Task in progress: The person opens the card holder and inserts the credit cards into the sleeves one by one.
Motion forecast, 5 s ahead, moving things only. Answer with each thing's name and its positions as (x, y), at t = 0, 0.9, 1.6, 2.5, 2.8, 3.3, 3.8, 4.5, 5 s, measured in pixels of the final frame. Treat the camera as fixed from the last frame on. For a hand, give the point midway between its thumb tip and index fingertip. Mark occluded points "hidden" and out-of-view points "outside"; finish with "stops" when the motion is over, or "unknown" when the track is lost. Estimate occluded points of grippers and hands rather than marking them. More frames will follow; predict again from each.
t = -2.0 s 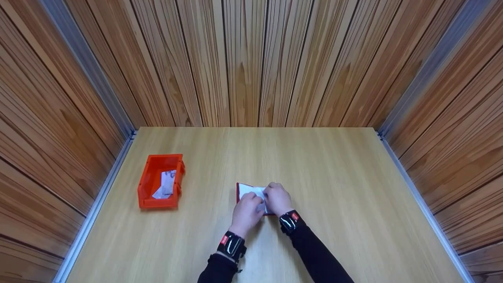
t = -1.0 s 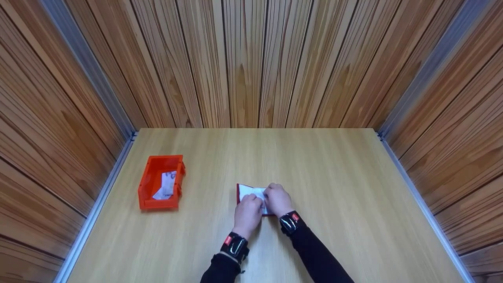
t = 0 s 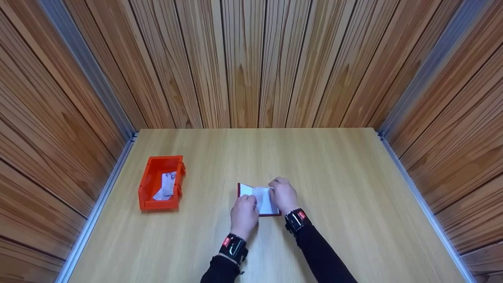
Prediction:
left hand: (260, 205) (246, 203) (241, 207) (241, 207) (241, 205) (235, 196) (216, 185) (187, 176) (169, 176)
right hand: (274, 188) (274, 196) stops

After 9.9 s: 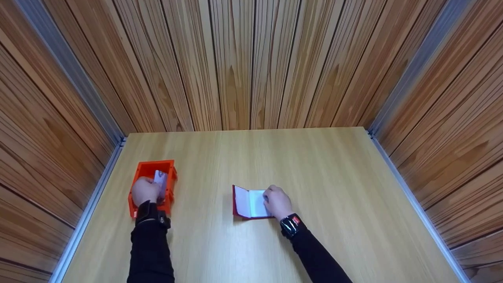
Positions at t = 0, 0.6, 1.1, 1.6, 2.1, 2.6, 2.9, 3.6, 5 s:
white credit card: (160, 183) (160, 175) (161, 173) (166, 165) (179, 161) (193, 161) (205, 165) (232, 173) (253, 182)
left hand: (160, 185) (155, 176) (157, 173) (162, 166) (173, 162) (188, 163) (201, 167) (227, 175) (249, 184)
right hand: (269, 200) (269, 200) (269, 200) (269, 200) (269, 200) (269, 200) (269, 200) (269, 181) (263, 179)

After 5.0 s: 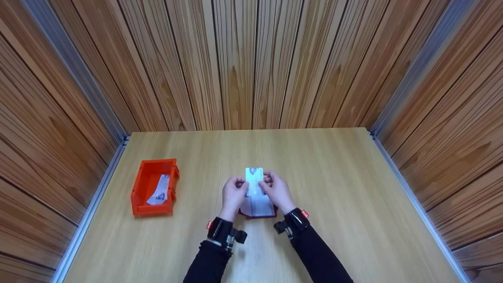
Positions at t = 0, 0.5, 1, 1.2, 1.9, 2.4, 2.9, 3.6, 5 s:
white credit card: (255, 182) (257, 181) (260, 185) (259, 187) (257, 194) (257, 198) (256, 200) (255, 202) (251, 203)
left hand: (250, 183) (248, 181) (241, 186) (241, 190) (236, 196) (235, 199) stops
right hand: (265, 178) (267, 178) (270, 182) (270, 184) (266, 190) (266, 194) (266, 195) (265, 197) (260, 199)

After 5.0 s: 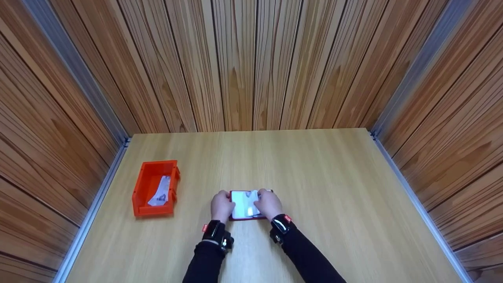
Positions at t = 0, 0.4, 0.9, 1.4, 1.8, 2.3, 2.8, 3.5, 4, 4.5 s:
right hand: (260, 199) (258, 201) (254, 201) (253, 202) (253, 203) (255, 199) (267, 191) (272, 194) stops

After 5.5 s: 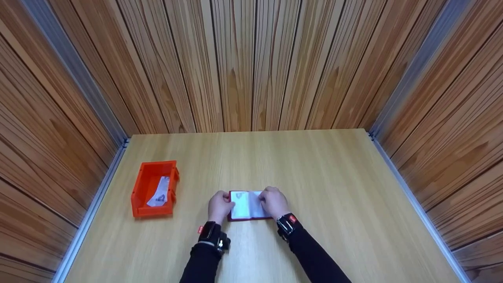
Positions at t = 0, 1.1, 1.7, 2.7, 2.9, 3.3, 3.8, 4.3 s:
left hand: (235, 201) (261, 206) (259, 209) (257, 207) (256, 207) (251, 203) (240, 201) (236, 205)

